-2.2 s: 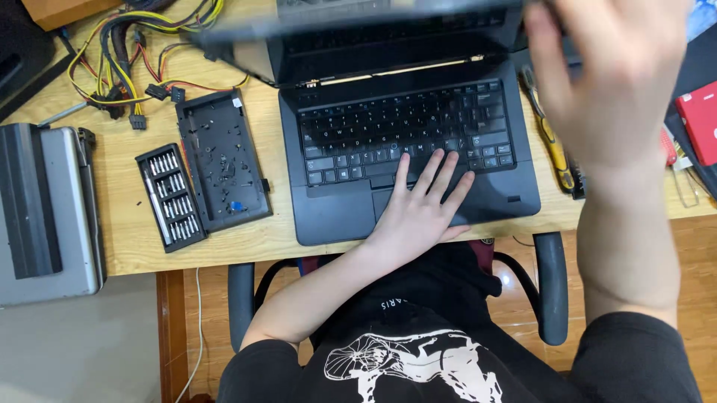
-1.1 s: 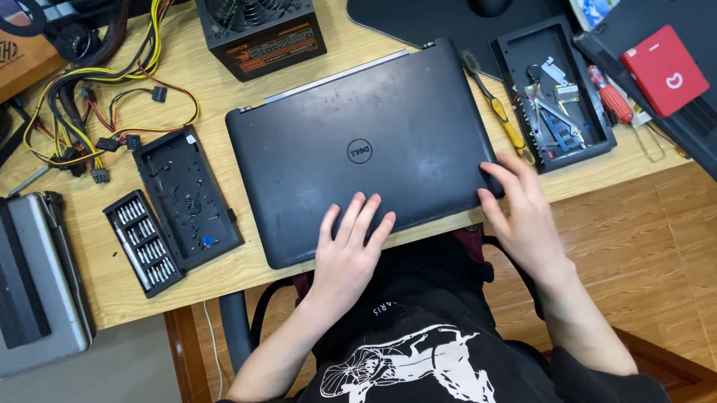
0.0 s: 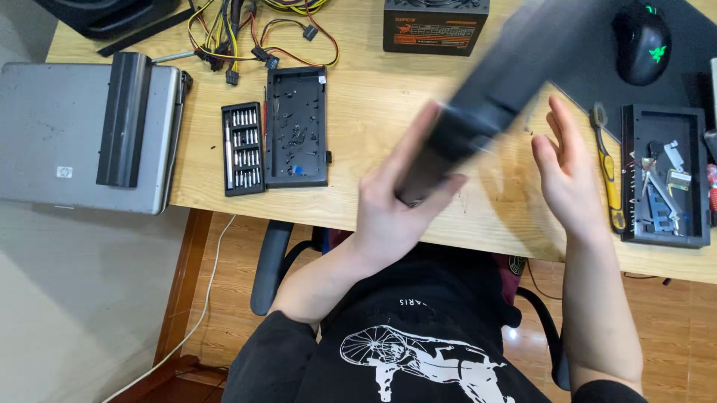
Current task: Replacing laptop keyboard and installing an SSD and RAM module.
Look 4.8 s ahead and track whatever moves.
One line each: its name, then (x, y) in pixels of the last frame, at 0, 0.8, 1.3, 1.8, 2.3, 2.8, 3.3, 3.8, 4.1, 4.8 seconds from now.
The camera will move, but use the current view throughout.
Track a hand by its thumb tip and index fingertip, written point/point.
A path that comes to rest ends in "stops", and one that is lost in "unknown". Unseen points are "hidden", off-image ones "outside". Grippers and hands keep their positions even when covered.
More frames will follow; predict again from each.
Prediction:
black Dell laptop: (493, 90) (405, 133) (404, 125) (413, 136) (413, 143) (370, 79) (411, 126) (462, 163) (470, 174) (453, 162)
left hand: (455, 194)/(436, 140) (350, 175)/(357, 155) (353, 176)/(362, 160) (358, 184)/(369, 175) (367, 195)/(369, 187) (381, 182)/(360, 163) (408, 223)/(388, 202) (404, 241)/(399, 224) (410, 244)/(429, 249) (453, 259)/(471, 208)
right hand: (540, 140)/(550, 105) (503, 129)/(492, 127) (500, 127)/(487, 129) (498, 130)/(487, 131) (496, 133)/(487, 131) (526, 118)/(525, 74) (521, 131)/(526, 99) (516, 115)/(521, 99) (510, 108)/(514, 98) outside

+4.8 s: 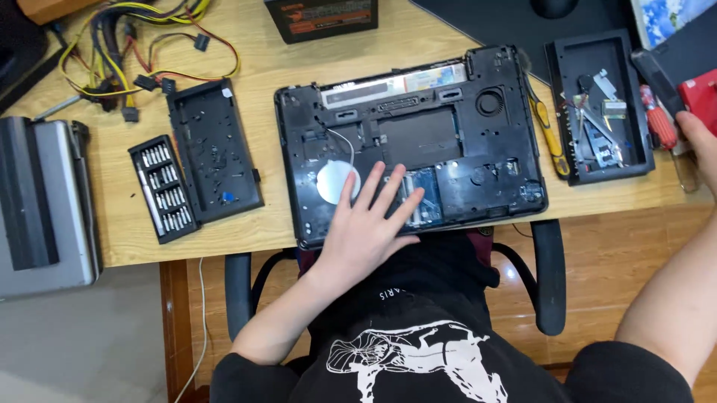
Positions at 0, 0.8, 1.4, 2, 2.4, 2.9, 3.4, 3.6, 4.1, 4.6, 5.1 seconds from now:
red SSD: (701, 98) (598, 84) (592, 91) (435, 146) (427, 167) (426, 157) (404, 184) (416, 187) (425, 208) (429, 205) (425, 197)
left hand: (415, 244)/(420, 189) (463, 221)/(502, 191) (464, 212)/(504, 181) (415, 180)/(419, 111) (395, 157)/(396, 169) (384, 176)/(398, 153) (380, 178)/(377, 170) (373, 185)/(380, 177) (413, 228)/(406, 201) (417, 222)/(411, 196) (443, 239)/(408, 138)
right hand: (679, 114)/(673, 110) (581, 119)/(602, 75) (567, 127)/(591, 82) (440, 184)/(439, 115) (466, 158)/(466, 124) (476, 167)/(482, 142) (450, 193)/(463, 177) (462, 191)/(475, 172) (465, 194)/(487, 183) (443, 216)/(462, 204) (412, 219)/(445, 203)

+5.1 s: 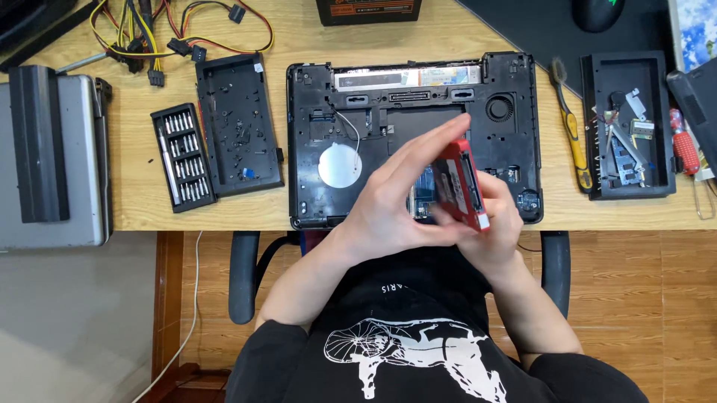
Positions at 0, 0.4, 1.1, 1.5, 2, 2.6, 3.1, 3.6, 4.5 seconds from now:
red SSD: (459, 185) (446, 196) (434, 178) (431, 172) (428, 130) stops
left hand: (472, 230)/(453, 122) (455, 224)/(459, 144) (443, 212)/(442, 134) (439, 209)/(436, 126) (440, 163)/(451, 123) (444, 154)/(452, 120) (426, 185)/(415, 126) (414, 184)/(388, 142) (382, 168)/(393, 137)
right hand: (434, 209)/(471, 196) (472, 261)/(469, 176) (466, 224)/(469, 187) (473, 212)/(467, 179) (514, 132)/(511, 116) (501, 134)/(498, 121) (511, 134)/(505, 123) (517, 139)/(509, 131) (516, 134)/(506, 130)

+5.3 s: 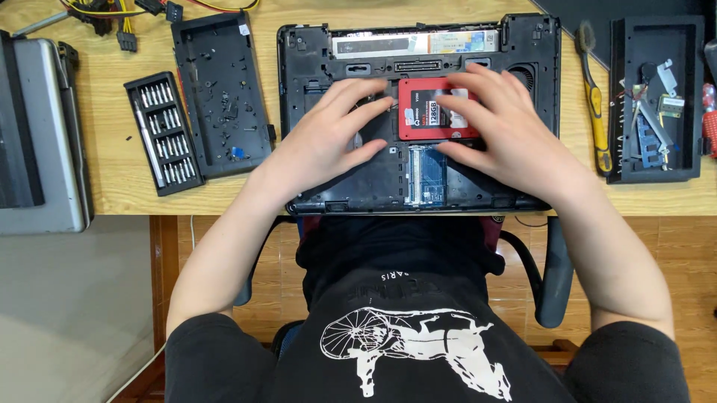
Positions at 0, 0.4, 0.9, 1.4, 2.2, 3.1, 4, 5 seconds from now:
silver metal drive bracket: (654, 125) (654, 125) (654, 125) (654, 125) (654, 108) (558, 144) (517, 168) (515, 163)
left hand: (381, 149)/(394, 101) (378, 131)/(381, 107) (374, 144)/(357, 136) (389, 141)/(395, 119) (351, 140)/(355, 124) (507, 195)/(526, 165) (493, 172)/(488, 145) (477, 176)/(483, 152)
right hand: (447, 147)/(445, 100) (404, 144)/(393, 98) (417, 142)/(410, 104) (444, 135)/(411, 110) (669, 121)/(671, 107) (567, 138)/(573, 129) (554, 164)/(578, 168) (553, 157)/(572, 155)

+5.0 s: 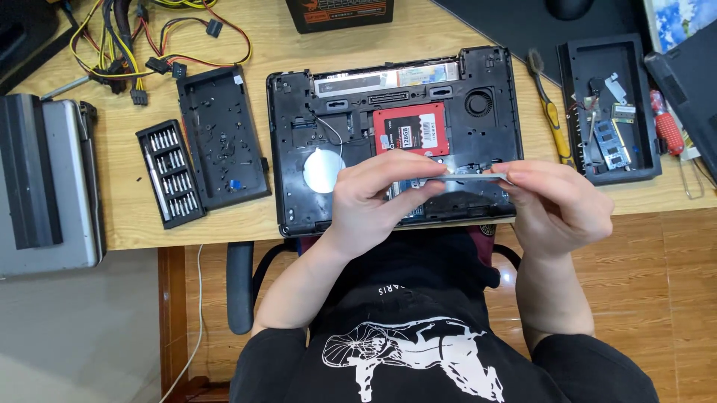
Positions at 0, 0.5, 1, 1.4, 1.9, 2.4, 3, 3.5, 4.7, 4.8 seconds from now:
silver metal drive bracket: (468, 176) (460, 195) (459, 187) (426, 159) (392, 118) (371, 136) (371, 130) (373, 129) stops
left hand: (437, 190)/(436, 168) (425, 201)/(423, 184) (422, 211)/(427, 182) (393, 168)/(396, 149) (338, 153)/(351, 126) (368, 159)/(372, 132) (369, 173)/(383, 147) (360, 173)/(388, 155) (354, 173)/(380, 155) (358, 172)/(380, 157)
right hand: (505, 169)/(519, 166) (488, 187)/(505, 180) (491, 171)/(503, 163) (460, 181)/(463, 149) (405, 86)/(395, 88) (379, 113)/(372, 105) (400, 122)/(382, 108) (420, 112)/(393, 101) (420, 125)/(389, 109) (419, 125)/(390, 109)

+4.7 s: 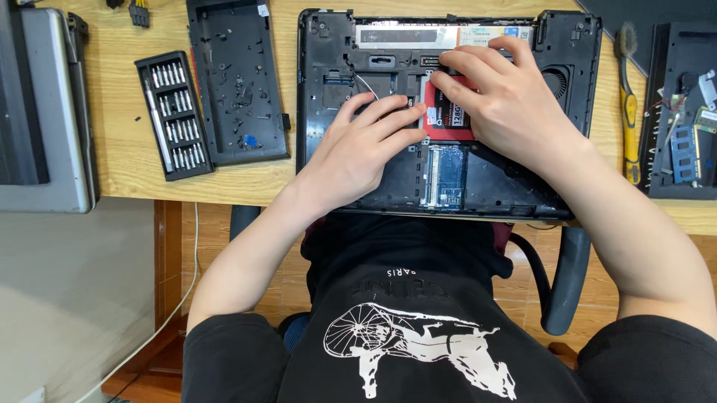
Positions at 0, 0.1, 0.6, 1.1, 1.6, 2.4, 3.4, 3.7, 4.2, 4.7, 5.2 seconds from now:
silver metal drive bracket: (422, 106) (423, 105) (422, 105) (423, 97) (404, 104) stops
silver precision screwdriver: (157, 125) (157, 125) (157, 125) (157, 125) (157, 125) hidden (418, 167) (439, 152) (437, 173) (433, 177) (449, 160)
left hand: (384, 147)/(419, 131) (389, 147)/(418, 133) (399, 153)/(416, 133) (409, 143)/(415, 129) (368, 131)/(380, 109) (144, 97)/(138, 71) (352, 188)/(342, 164) (209, 56)/(202, 45) (239, 82)/(234, 75) (256, 77)/(249, 73) (266, 105)/(267, 103)
right hand: (469, 100)/(438, 76) (468, 100)/(439, 75) (465, 99)/(441, 76) (478, 93)/(446, 68) (564, 116)/(551, 92) (468, 163)/(464, 158) (441, 160)/(435, 151) (447, 152)/(447, 145) (457, 151)/(452, 150) (453, 157)/(448, 155) (462, 154)/(462, 153)

